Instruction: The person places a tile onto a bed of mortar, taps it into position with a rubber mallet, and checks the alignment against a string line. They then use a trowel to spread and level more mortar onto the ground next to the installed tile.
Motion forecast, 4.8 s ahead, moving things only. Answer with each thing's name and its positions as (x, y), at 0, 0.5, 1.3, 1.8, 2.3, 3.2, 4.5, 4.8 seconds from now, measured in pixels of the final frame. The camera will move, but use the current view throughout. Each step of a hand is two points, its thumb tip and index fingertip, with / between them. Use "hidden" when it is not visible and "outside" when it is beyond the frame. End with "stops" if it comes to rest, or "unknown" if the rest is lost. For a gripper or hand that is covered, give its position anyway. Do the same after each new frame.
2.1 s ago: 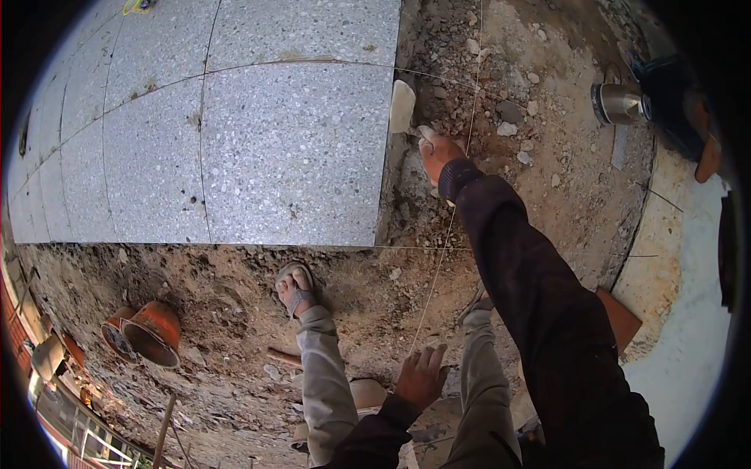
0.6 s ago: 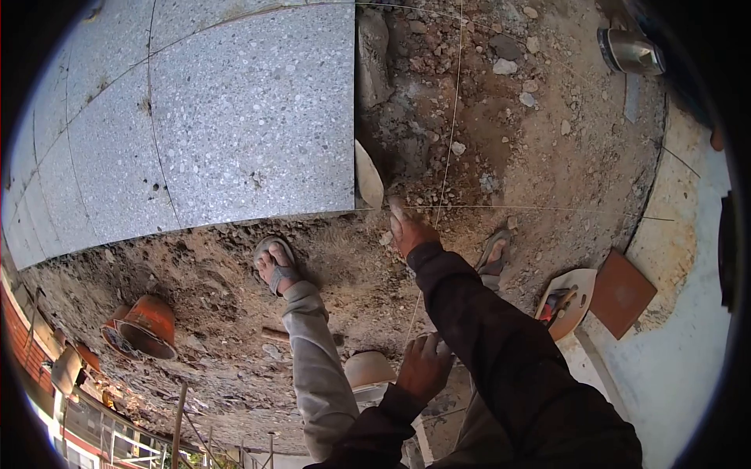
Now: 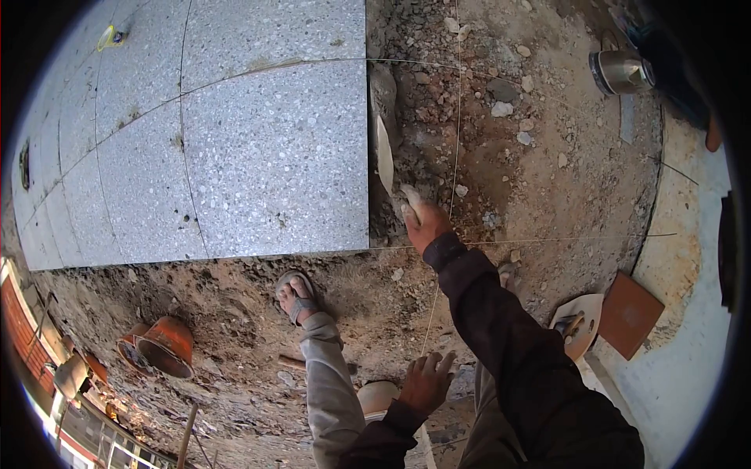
steel trowel with wooden handle: (386, 166) (428, 147) (391, 102) (391, 103) (405, 221) (410, 203) (393, 137) (412, 217)
left hand: (451, 375)/(453, 355) (443, 377)/(448, 354) (439, 372)/(442, 349) (437, 374)/(441, 352) (444, 375)/(451, 355) (432, 375)/(439, 358) (452, 382)/(462, 366) (449, 379)/(457, 360)
right hand: (409, 209)/(408, 187) (451, 184)/(458, 164) (417, 126)/(416, 128) (412, 137)/(410, 118) (440, 243)/(430, 232) (443, 199)/(433, 196) (410, 172)/(414, 155) (439, 224)/(441, 213)

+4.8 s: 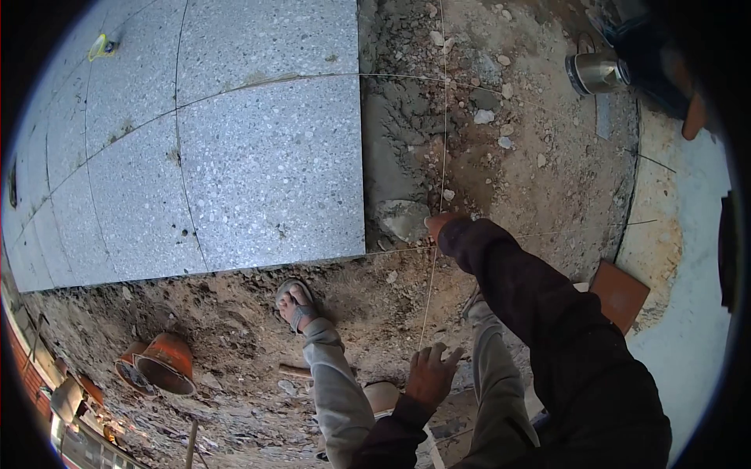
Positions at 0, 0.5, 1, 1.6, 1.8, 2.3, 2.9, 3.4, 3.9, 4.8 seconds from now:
steel trowel with wooden handle: (406, 222) (383, 128) (422, 235) (417, 144) (403, 157) (472, 177) (474, 203) (484, 205) (481, 192) (461, 170)
right hand: (431, 228)/(432, 217) (398, 164)/(400, 143) (447, 238)/(448, 233) (416, 176)/(419, 164) (425, 196)/(423, 172) (487, 216)/(489, 196) (496, 233)/(495, 218) (507, 231)/(504, 214) (496, 217)/(497, 203) (475, 196)/(474, 185)

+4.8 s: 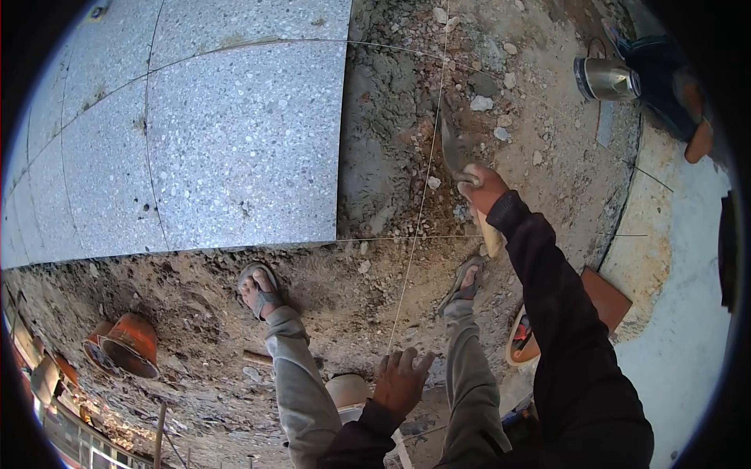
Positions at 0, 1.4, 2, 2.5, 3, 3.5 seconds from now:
steel trowel with wooden handle: (452, 156) (354, 229) (382, 212) (392, 209) (409, 196) (408, 197)
right hand: (465, 187)/(464, 174) (361, 260)/(363, 244) (387, 247)/(388, 237) (390, 246)/(395, 230) (404, 232)/(410, 218) (401, 219)/(407, 214)

